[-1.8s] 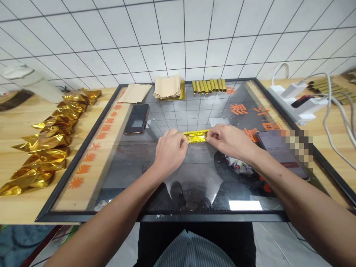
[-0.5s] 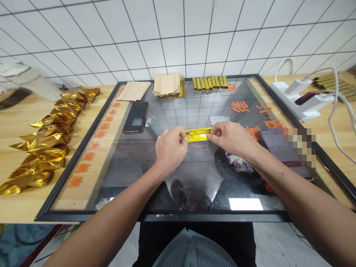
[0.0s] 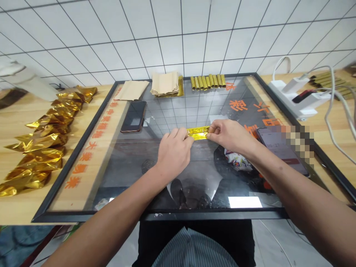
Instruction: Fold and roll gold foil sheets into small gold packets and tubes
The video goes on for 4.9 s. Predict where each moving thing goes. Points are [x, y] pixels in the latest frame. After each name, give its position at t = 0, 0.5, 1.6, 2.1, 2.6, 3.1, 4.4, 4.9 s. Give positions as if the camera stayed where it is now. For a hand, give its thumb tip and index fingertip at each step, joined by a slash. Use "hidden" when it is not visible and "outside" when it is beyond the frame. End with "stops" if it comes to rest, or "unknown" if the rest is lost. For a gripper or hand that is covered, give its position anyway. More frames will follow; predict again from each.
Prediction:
left hand: [188, 143]/[190, 145] [202, 150]/[198, 141] [194, 147]/[194, 143] [191, 139]/[189, 143] [186, 126]/[188, 127] [189, 130]/[190, 133] [183, 128]/[194, 130] [180, 128]/[188, 132]
right hand: [211, 136]/[211, 137] [211, 136]/[212, 137] [209, 140]/[208, 144] [207, 137]/[210, 142] [205, 137]/[208, 141] [205, 138]/[209, 142] [205, 138]/[205, 139] [205, 136]/[206, 139]

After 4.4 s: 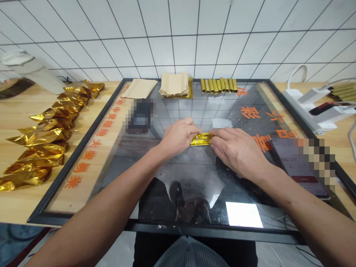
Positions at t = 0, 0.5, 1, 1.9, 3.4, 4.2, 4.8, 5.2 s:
left hand: [191, 132]/[202, 135] [188, 132]/[196, 136] [194, 147]/[195, 143] [195, 139]/[194, 143] [191, 134]/[197, 136] stops
right hand: [214, 144]/[214, 146] [214, 143]/[215, 146] [214, 140]/[215, 144] [215, 140]/[211, 141] [213, 131]/[209, 134] [212, 133]/[212, 136] [214, 134]/[215, 139] [213, 134]/[216, 139]

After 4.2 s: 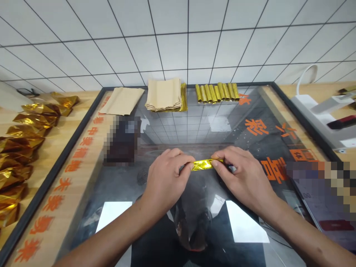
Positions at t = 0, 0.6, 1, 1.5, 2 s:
right hand: [215, 161]/[214, 164] [217, 162]/[219, 168] stops

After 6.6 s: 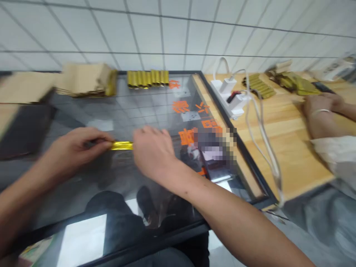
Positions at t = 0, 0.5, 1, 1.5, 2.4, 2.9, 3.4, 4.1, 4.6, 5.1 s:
folded gold foil strip: [122, 145] [115, 147] [105, 148] [100, 151] [110, 148] [112, 145] [118, 146] [110, 148] [106, 146] [100, 140]
left hand: [115, 143]/[116, 144] [105, 150]/[105, 150] [100, 156]/[113, 152] [100, 156]/[115, 153] [110, 152]/[118, 150] [110, 148]/[119, 145] [108, 149]/[119, 147] [111, 155]/[123, 148] [109, 154]/[121, 144] [98, 146]/[111, 136]
right hand: [145, 143]/[141, 142] [133, 145]/[134, 148] [130, 146]/[129, 146] [123, 151]/[121, 150] [119, 149]/[127, 148] [122, 147]/[128, 147] [131, 147]/[131, 148] [126, 149]/[128, 150] [123, 147]/[124, 147] [112, 144]/[117, 142]

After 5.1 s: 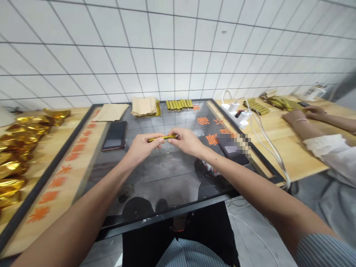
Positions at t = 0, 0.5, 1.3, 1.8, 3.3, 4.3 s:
left hand: [167, 139]/[166, 136] [160, 134]/[162, 132] [164, 138]/[163, 139] [164, 138]/[161, 141] [161, 140]/[163, 144] [159, 142]/[161, 143]
right hand: [169, 140]/[170, 140] [161, 132]/[164, 130] [163, 133]/[166, 133] [169, 141]/[170, 133] [167, 139]/[164, 139] [171, 139]/[170, 141]

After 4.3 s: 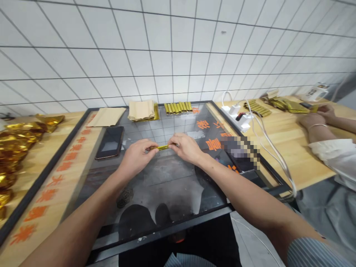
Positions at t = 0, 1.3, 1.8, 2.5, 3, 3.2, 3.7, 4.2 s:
left hand: [158, 148]/[160, 149] [162, 147]/[162, 144] [161, 143]/[164, 143] [160, 145]/[164, 144] [162, 147]/[165, 150] [162, 146]/[164, 150] [164, 148]/[165, 153] [166, 149]/[166, 155]
right hand: [171, 145]/[169, 147] [170, 144]/[167, 146] [168, 144]/[167, 141] [168, 142]/[169, 143] [166, 145]/[166, 146] [165, 145]/[167, 142] [165, 144]/[169, 146] [163, 149]/[167, 149]

